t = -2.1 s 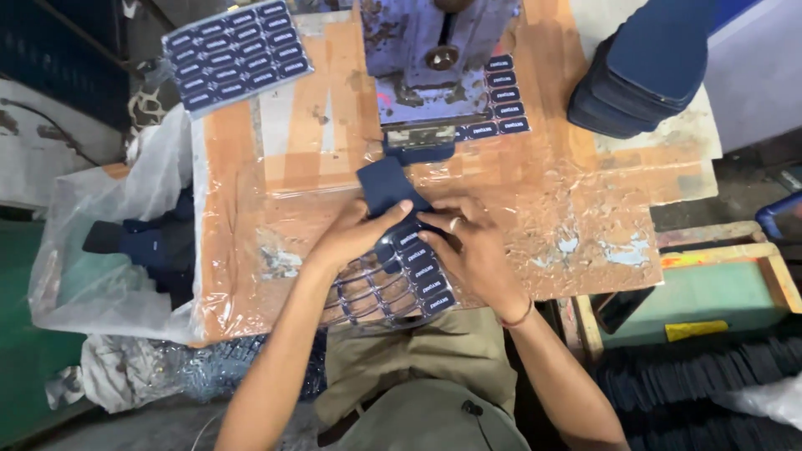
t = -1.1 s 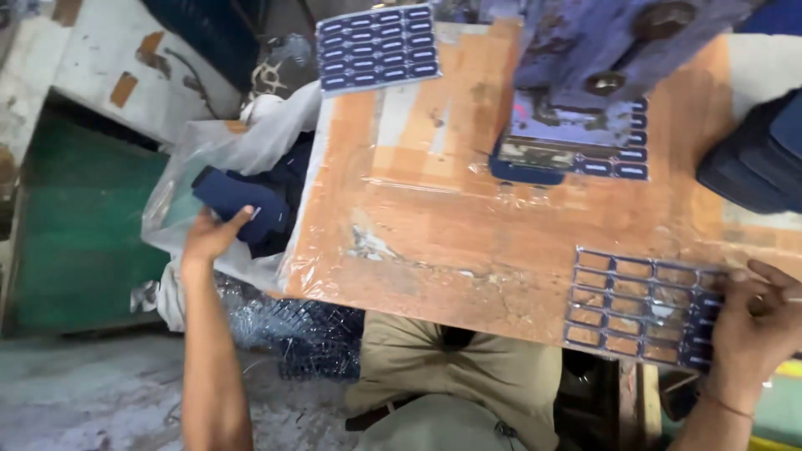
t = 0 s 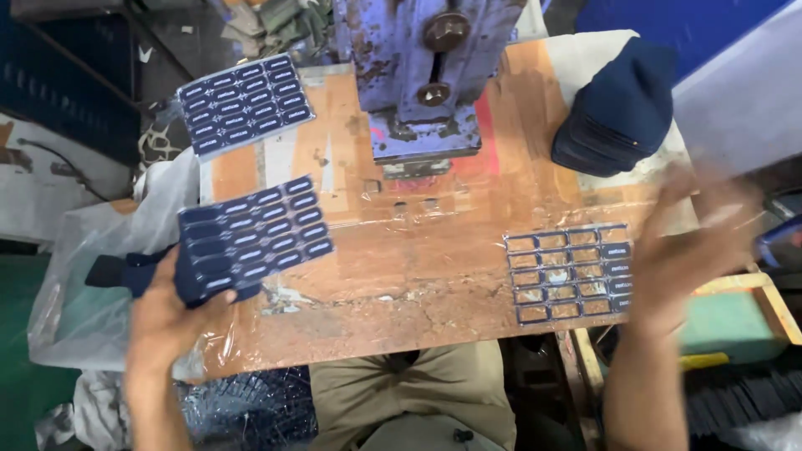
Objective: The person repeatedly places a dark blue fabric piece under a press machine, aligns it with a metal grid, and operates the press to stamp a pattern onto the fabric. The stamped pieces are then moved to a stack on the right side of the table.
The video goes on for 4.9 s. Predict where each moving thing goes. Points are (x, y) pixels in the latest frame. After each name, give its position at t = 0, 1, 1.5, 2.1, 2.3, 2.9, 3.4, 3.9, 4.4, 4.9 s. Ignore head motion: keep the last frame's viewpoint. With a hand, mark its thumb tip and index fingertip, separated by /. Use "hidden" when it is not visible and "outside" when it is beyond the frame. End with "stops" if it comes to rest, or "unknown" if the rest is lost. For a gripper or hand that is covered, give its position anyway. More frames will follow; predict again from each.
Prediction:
mostly used label transfer sheet: (570, 273) (570, 273) (550, 305) (376, 197) (372, 196) (372, 197) (376, 190) stops
nearly full label transfer sheet: (254, 238) (249, 237) (249, 237) (249, 237) (249, 237) (249, 237) (249, 237) (407, 300) (422, 380) (549, 239)
dark blue fabric piece: (211, 276) (202, 275) (202, 275) (202, 275) (202, 275) (202, 275) (202, 275) (368, 304) (401, 280) (267, 256)
dark blue fabric piece: (564, 122) (414, 184) stops
left hand: (232, 299)/(182, 245) (415, 232)/(400, 195) (412, 238)/(398, 199) (396, 226)/(391, 197) (397, 227)/(394, 197) (398, 224)/(396, 198) (276, 215)/(228, 167) (387, 303)/(362, 279) (398, 239)/(404, 258) (316, 277)/(318, 249)
right hand: (677, 193)/(691, 179) (435, 254)/(434, 209) (581, 311)/(584, 291) (432, 206)/(435, 187) (430, 205)/(435, 186) (430, 204)/(434, 185) (467, 267)/(465, 250) (427, 333)/(428, 242) (474, 350)/(460, 340) (581, 248)/(594, 236)

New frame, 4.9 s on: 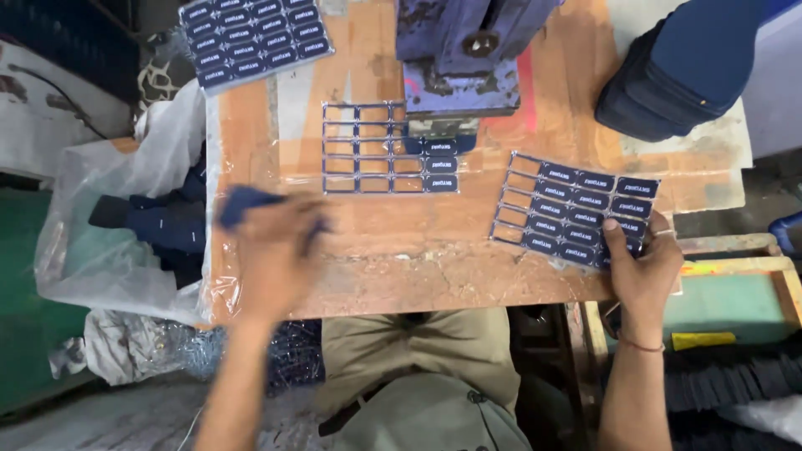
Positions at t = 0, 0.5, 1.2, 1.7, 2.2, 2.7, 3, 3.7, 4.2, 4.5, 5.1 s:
mostly used label transfer sheet: (390, 148) (397, 161) (275, 256) (239, 252) (239, 252) (239, 252) (239, 252) (239, 252) (239, 252) (239, 252) (274, 265)
nearly full label transfer sheet: (575, 210) (609, 226) (603, 229) (603, 229) (603, 229) (600, 228) (606, 246) (453, 155) (455, 155) (455, 159) (443, 156)
dark blue fabric piece: (441, 143) (445, 131) (279, 181) (248, 174) (248, 174) (248, 174) (248, 174) (248, 174) (248, 174) (248, 174) (266, 187)
dark blue fabric piece: (706, 53) (706, 53) (722, 20) (436, 172) (434, 138) stops
left hand: (319, 238)/(321, 209) (443, 138)/(414, 89) (293, 220)/(265, 210) (363, 212)/(325, 162) (420, 197)/(415, 151) (419, 198)/(411, 156) (419, 199)/(407, 156) (406, 199)/(403, 141) (410, 199)/(402, 143) (409, 200)/(402, 143) (300, 223)/(281, 199)
right hand: (606, 221)/(621, 208) (651, 221)/(671, 203) (734, 81)/(724, 83) (441, 272)/(460, 212) (444, 194)/(453, 154) (635, 231)/(696, 220) (658, 245)/(657, 242) (502, 160)/(512, 126) (501, 163)/(511, 126) (501, 166)/(512, 129) (518, 233)/(524, 210)

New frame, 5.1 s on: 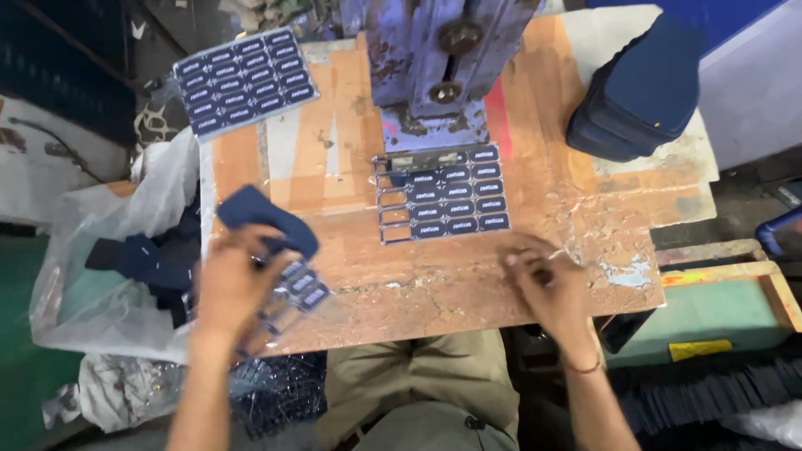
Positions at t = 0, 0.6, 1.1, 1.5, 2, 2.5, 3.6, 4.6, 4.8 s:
mostly used label transfer sheet: (276, 301) (356, 315) (508, 270) (548, 219) (574, 246) (574, 246) (574, 246) (381, 166) (374, 159)
nearly full label transfer sheet: (441, 194) (441, 194) (441, 194) (441, 194) (418, 189) (297, 276) (254, 261) stops
dark blue fabric piece: (267, 225) (368, 249) (356, 249) hidden hidden hidden hidden hidden hidden
dark blue fabric piece: (424, 180) (424, 180) (424, 180) (424, 180) (395, 172) (258, 212) (223, 207) stops
dark blue fabric piece: (654, 73) (654, 73) (654, 73) (654, 73) (654, 73) (721, 60) (418, 166) stops
left hand: (300, 258)/(281, 236) (383, 235)/(372, 244) (413, 291)/(406, 261) (290, 208)/(286, 176) (399, 173)/(378, 144) (264, 252)/(253, 245) (406, 218)/(398, 180) (412, 221)/(396, 178) (396, 204)/(394, 178)
right hand: (511, 257)/(514, 234) (395, 296)/(391, 286) (578, 225)/(574, 237) (617, 214)/(627, 203) (640, 173)/(684, 151) (692, 114)/(699, 119) (435, 243)/(436, 201) (451, 183)/(450, 163) (437, 187)/(439, 169)

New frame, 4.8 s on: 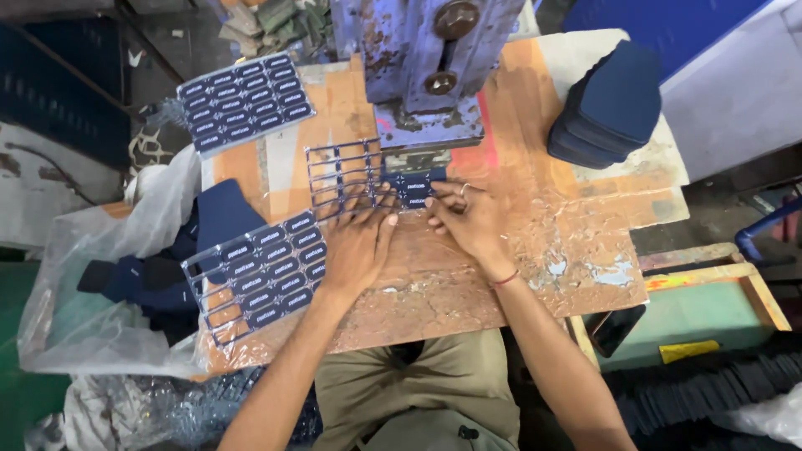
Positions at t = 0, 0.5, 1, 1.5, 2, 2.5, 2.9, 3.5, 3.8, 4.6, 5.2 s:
mostly used label transfer sheet: (371, 178) (366, 182) (367, 181) (359, 181) (359, 181) (359, 181) (359, 181) (376, 257) (241, 264) (246, 271) (246, 271)
nearly full label transfer sheet: (259, 277) (259, 277) (259, 277) (242, 315) (407, 298) (513, 296) (517, 234) (569, 249) stops
dark blue fabric piece: (229, 225) (229, 225) (229, 225) (170, 262) (376, 239) (379, 242) hidden hidden hidden hidden hidden
dark blue fabric piece: (414, 178) (414, 178) (414, 178) (414, 178) (414, 178) (414, 178) (414, 178) (425, 237) (282, 216) (271, 222) (271, 222)
dark blue fabric piece: (622, 93) (622, 93) (622, 93) (622, 93) (622, 93) (622, 93) (622, 93) (622, 93) (615, 84) (422, 180) (413, 180)
left hand: (393, 219)/(390, 195) (397, 223)/(391, 201) (401, 229)/(393, 199) (206, 291)/(171, 280) (387, 233)/(369, 214) (423, 286)/(419, 259) (330, 244)/(299, 196) (379, 284)/(402, 245) (295, 289)/(263, 239) (391, 246)/(362, 198) (409, 236)/(400, 197)
right hand: (431, 203)/(432, 186) (431, 204)/(430, 187) (434, 207)/(432, 188) (464, 298)/(468, 260) (433, 243)/(432, 234) (556, 253)/(559, 242) (571, 226)/(581, 210) (605, 135)/(634, 97) (616, 134)/(628, 111) (436, 243)/(443, 193) (440, 247)/(437, 211)

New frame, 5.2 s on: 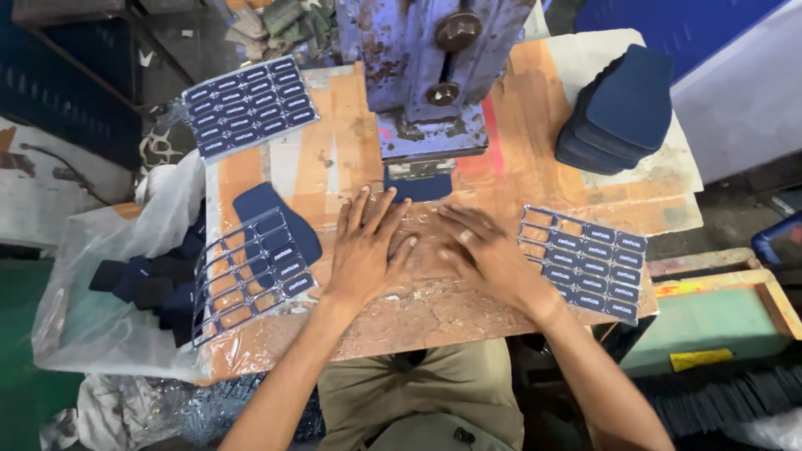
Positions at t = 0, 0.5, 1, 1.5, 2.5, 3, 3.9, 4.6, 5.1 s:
mostly used label transfer sheet: (251, 276) (251, 276) (251, 276) (251, 276) (255, 271) (351, 313) (575, 269) (557, 261) (568, 260)
nearly full label transfer sheet: (581, 262) (561, 271) (435, 189) (436, 191) (434, 192) (434, 192) (434, 192) (431, 194) (330, 282)
dark blue fabric piece: (277, 227) (277, 227) (277, 227) (277, 227) (275, 224) (391, 255) (186, 251) hidden hidden
dark blue fabric piece: (419, 185) (419, 187) (419, 187) (419, 187) (419, 187) (419, 187) (419, 187) (420, 183) (282, 242)
left hand: (413, 242)/(405, 203) (411, 243)/(398, 204) (412, 237)/(375, 179) (412, 238)/(396, 197) (275, 223)/(250, 187) (393, 278)/(386, 248) (263, 261)/(259, 245) (418, 183)/(402, 167) (301, 271)/(283, 257)
right hand: (445, 254)/(442, 218) (612, 269)/(614, 258) (481, 194)/(483, 173) (482, 197)/(486, 173) (513, 258)/(519, 232) (409, 290)/(407, 262) (638, 242)/(632, 242) (610, 247)/(605, 222) (619, 138)/(640, 106)

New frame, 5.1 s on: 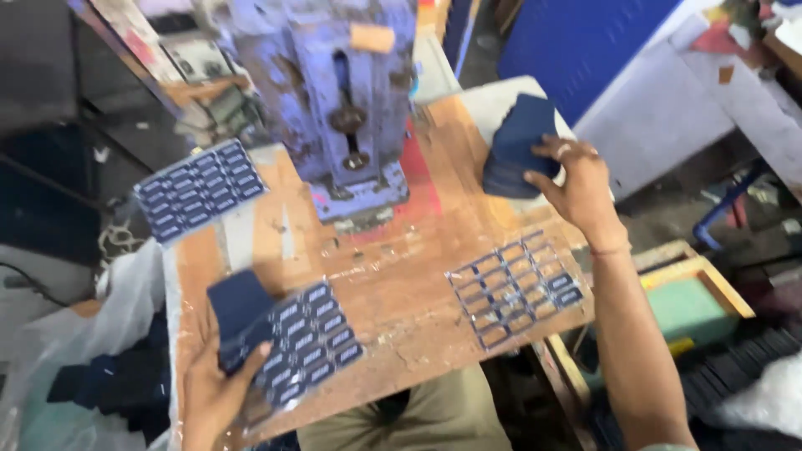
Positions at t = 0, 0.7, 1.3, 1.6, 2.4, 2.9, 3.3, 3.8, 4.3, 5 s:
mostly used label transfer sheet: (516, 289) (516, 289) (516, 289) (549, 298) (329, 237) (317, 236) (315, 233) stops
nearly full label transfer sheet: (294, 351) (219, 354) (219, 354) (219, 354) (219, 354) (219, 354) (219, 354) (219, 354) (284, 403) outside
dark blue fabric piece: (244, 319) (186, 319) (186, 319) (186, 319) (186, 319) (186, 319) (186, 319) (186, 319) (239, 353) (371, 311)
dark blue fabric piece: (526, 135) (376, 260) (357, 244) stops
left hand: (266, 345)/(248, 334) (293, 310)/(243, 283) (371, 288)/(354, 253) (370, 290)/(352, 257) (376, 299)/(349, 262) (371, 282)/(349, 250) (369, 277)/(348, 249) (332, 300)/(311, 259) (275, 381)/(248, 350) (385, 290)/(379, 291)
right hand: (528, 177)/(537, 149) (399, 341)/(398, 286) (385, 294)/(382, 266) (597, 303)/(606, 302) (391, 241)/(394, 232) (380, 243)/(384, 233) (382, 246)/(384, 232) (400, 271)/(402, 260) (396, 372)/(405, 297) (447, 427)/(434, 426)

